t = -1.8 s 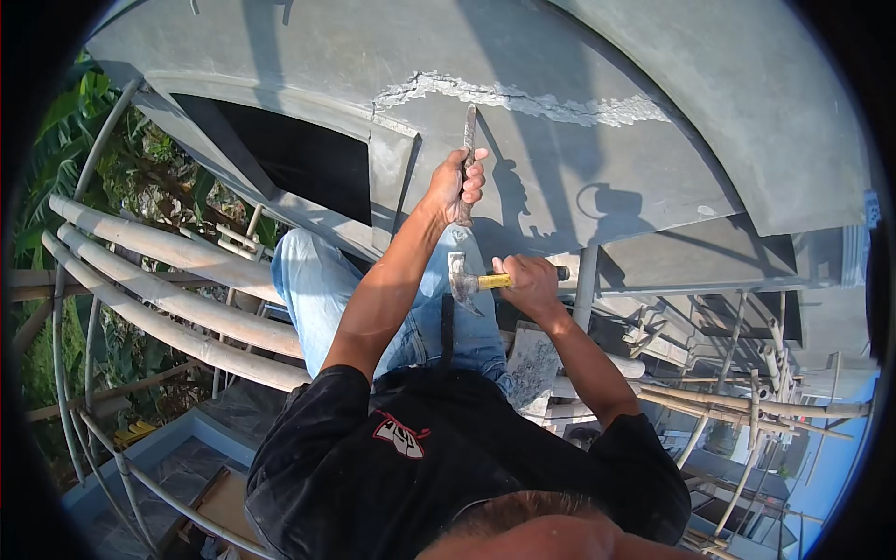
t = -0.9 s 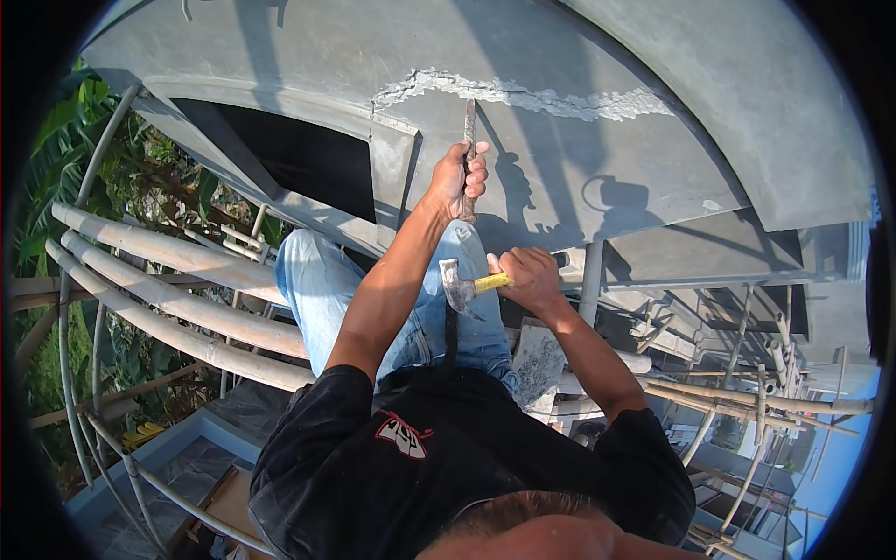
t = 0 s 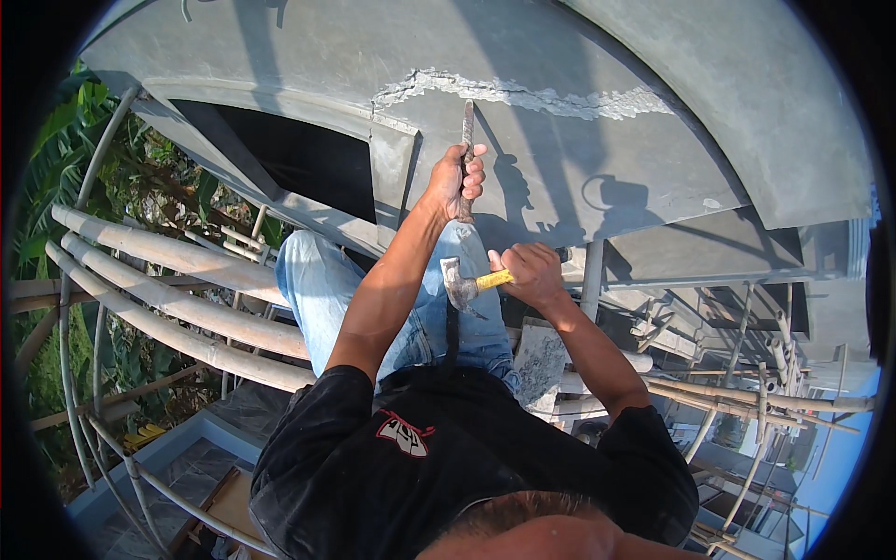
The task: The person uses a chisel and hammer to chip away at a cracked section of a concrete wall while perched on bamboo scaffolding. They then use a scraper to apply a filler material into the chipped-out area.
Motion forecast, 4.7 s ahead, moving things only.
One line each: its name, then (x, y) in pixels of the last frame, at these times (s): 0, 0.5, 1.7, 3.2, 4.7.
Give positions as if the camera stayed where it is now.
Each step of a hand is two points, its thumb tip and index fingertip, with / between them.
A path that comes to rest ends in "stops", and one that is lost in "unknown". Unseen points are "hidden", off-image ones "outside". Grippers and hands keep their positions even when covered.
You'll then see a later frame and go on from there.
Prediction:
steel chisel: (466, 160) (461, 153) (449, 146) (357, 247) (413, 133)
yellow-handled claw hammer: (490, 280) (495, 264) (496, 263) (541, 332) (550, 329)
left hand: (464, 145)/(484, 150) (461, 141)/(480, 148) (446, 131)/(466, 136) (355, 234)/(366, 236) (417, 136)/(422, 143)
right hand: (496, 255)/(515, 265) (500, 247)/(513, 256) (495, 247)/(515, 258) (533, 332)/(542, 338) (540, 329)/(549, 336)

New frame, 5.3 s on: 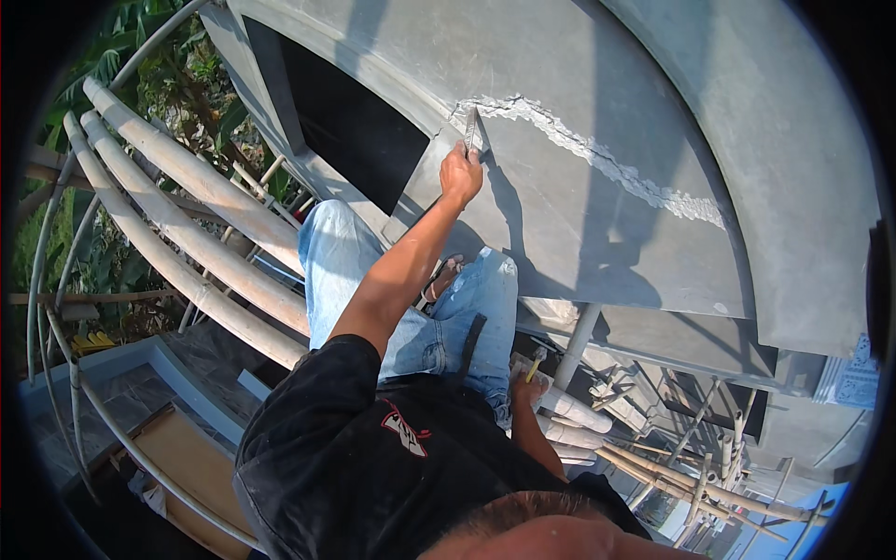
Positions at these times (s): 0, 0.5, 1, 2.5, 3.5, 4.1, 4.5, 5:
steel chisel: (466, 147) (480, 157) (483, 160) (477, 159) (471, 155) (475, 160) (474, 157) (498, 156)
left hand: (475, 152)/(468, 150) (482, 161)/(470, 150) (489, 164)/(481, 159) (492, 150)/(489, 155) (489, 149)/(484, 151) (488, 154)/(483, 155) (489, 145)/(488, 151) (500, 154)/(496, 155)

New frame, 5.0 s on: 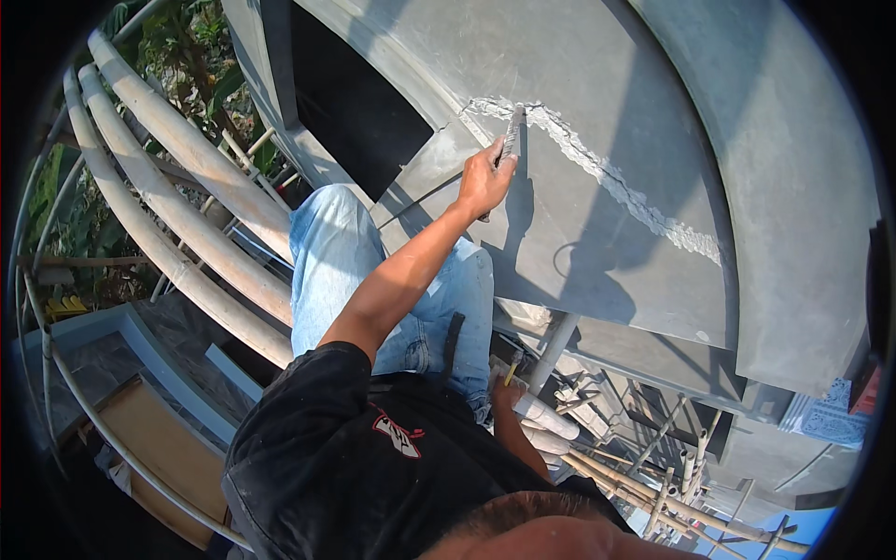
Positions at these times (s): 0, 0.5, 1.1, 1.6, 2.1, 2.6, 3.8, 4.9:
steel chisel: (503, 158) (481, 159) (487, 161) (486, 179) (431, 217) (417, 214) (463, 240) (475, 264)
yellow-handled claw hammer: (511, 372) (512, 372) (518, 382) (546, 330) (465, 239) (443, 239) (461, 269) (459, 303)
left hand: (505, 156)/(501, 156) (495, 155)/(490, 153) (499, 152)/(499, 159) (495, 165)/(495, 170) (441, 199)/(454, 200) (435, 208)/(438, 198) (442, 220)/(479, 260) (441, 269)/(476, 297)
right hand: (501, 373)/(505, 381) (502, 371)/(506, 380) (510, 378)/(511, 386) (535, 329)/(531, 340) (459, 244)/(467, 238) (459, 205)/(459, 192) (491, 203)/(470, 209) (498, 241)/(473, 243)

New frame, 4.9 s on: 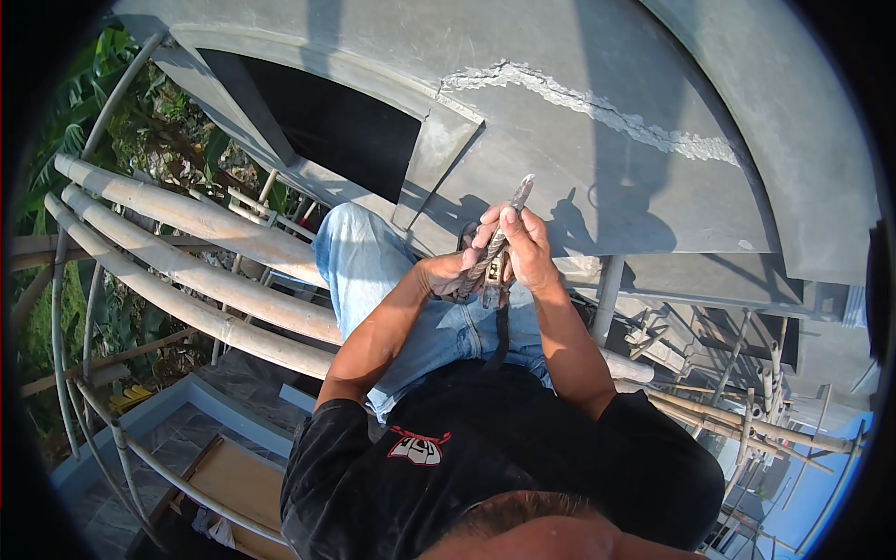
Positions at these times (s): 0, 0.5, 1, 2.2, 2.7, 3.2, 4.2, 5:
steel chisel: (496, 238) (528, 220) (494, 159) (504, 133) (497, 139) (459, 127) (487, 125) (472, 173)
yellow-handled claw hammer: (491, 280) (482, 262) (422, 230) (419, 225) (419, 226) stops
left hand: (464, 253)/(508, 269) (497, 270)/(502, 267) (433, 202)/(433, 219) (432, 206)/(426, 220) (432, 205)/(424, 221) (432, 207)/(424, 223) stops
right hand: (510, 209)/(487, 219) (548, 186)/(528, 184) (487, 156)/(485, 159) (496, 135)/(502, 116) (491, 132)/(491, 120) (444, 110)/(443, 109) (478, 129)/(497, 112) (464, 178)/(477, 155)

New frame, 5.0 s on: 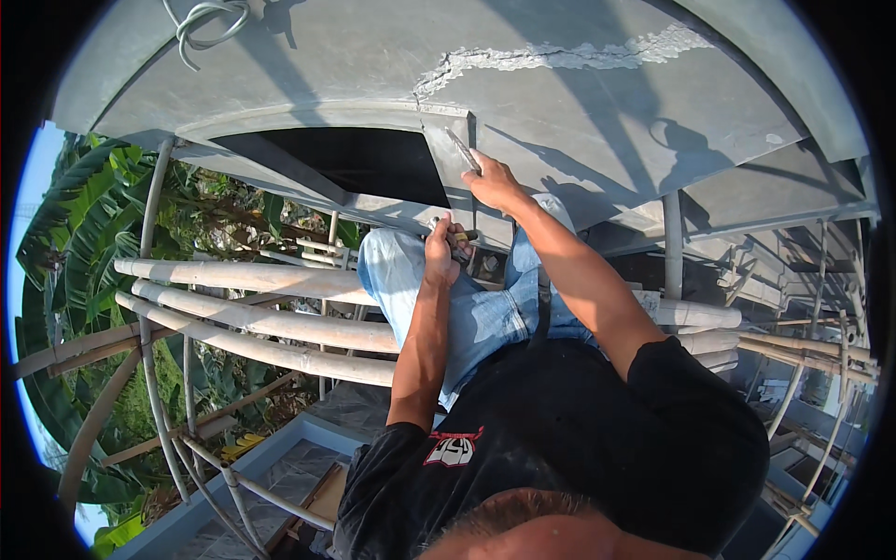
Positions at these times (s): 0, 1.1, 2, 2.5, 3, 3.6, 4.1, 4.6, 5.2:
steel chisel: (475, 165) hidden (489, 190) (474, 127) (470, 119) (475, 118) (472, 120) (473, 116) (492, 99)
yellow-handled claw hammer: (448, 235) (488, 236) (542, 234) (573, 229) (558, 219) (552, 204) (545, 210) (554, 208) (545, 164)
left hand: (444, 214)/(453, 227) (474, 221)/(493, 222) (493, 185)/(499, 179) (467, 112)/(478, 111) (462, 105)/(471, 106) (462, 101)/(475, 105) (461, 100)/(473, 106) (461, 99)/(477, 106) (474, 86)/(485, 89)
right hand: (468, 173)/(475, 147) (482, 244)/(482, 243) (524, 239)/(515, 224) (557, 237)/(553, 232) (551, 236)/(552, 235) (541, 220)/(544, 213) (531, 199)/(550, 201) (531, 188)/(553, 192) (543, 176)/(552, 176)

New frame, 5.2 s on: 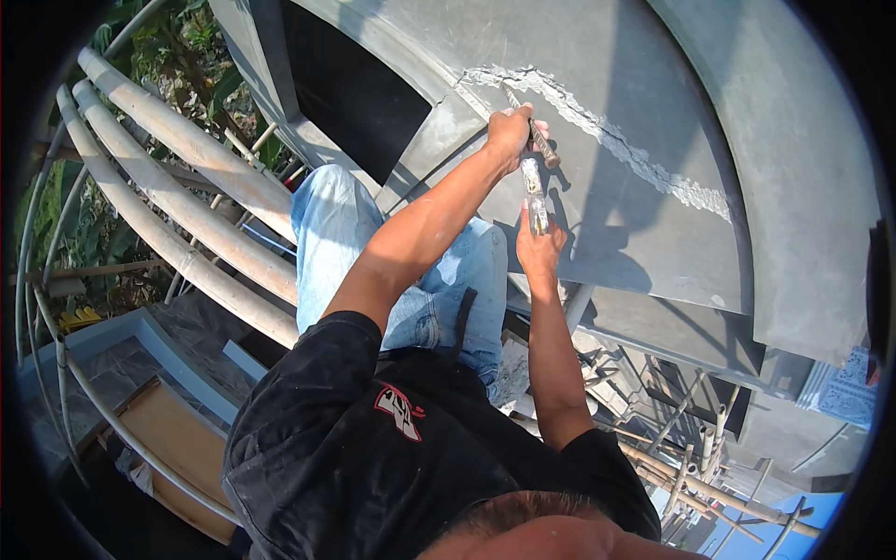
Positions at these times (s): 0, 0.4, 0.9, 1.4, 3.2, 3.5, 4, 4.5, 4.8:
steel chisel: (532, 129) (534, 129) (536, 128) (531, 123) (512, 126) (511, 138) (509, 132) (496, 124) (493, 129)
yellow-handled claw hammer: (536, 210) (561, 236) (556, 212) (554, 213) (551, 232) (549, 237) (544, 240) stops
left hand: (528, 109)/(533, 117) (531, 106)/(537, 115) (531, 104)/(537, 112) (529, 107)/(534, 114) (512, 107)/(517, 114) (514, 120)/(518, 130) (507, 113)/(512, 120) (500, 106)/(501, 112) (492, 108)/(499, 117)
right hand: (529, 218)/(534, 223) (545, 208)/(533, 222) (542, 199)/(535, 222) (539, 201)/(530, 223) (532, 220)/(529, 242) (528, 226)/(525, 247) (524, 232)/(522, 253) (521, 236)/(521, 257) (523, 237)/(518, 261)

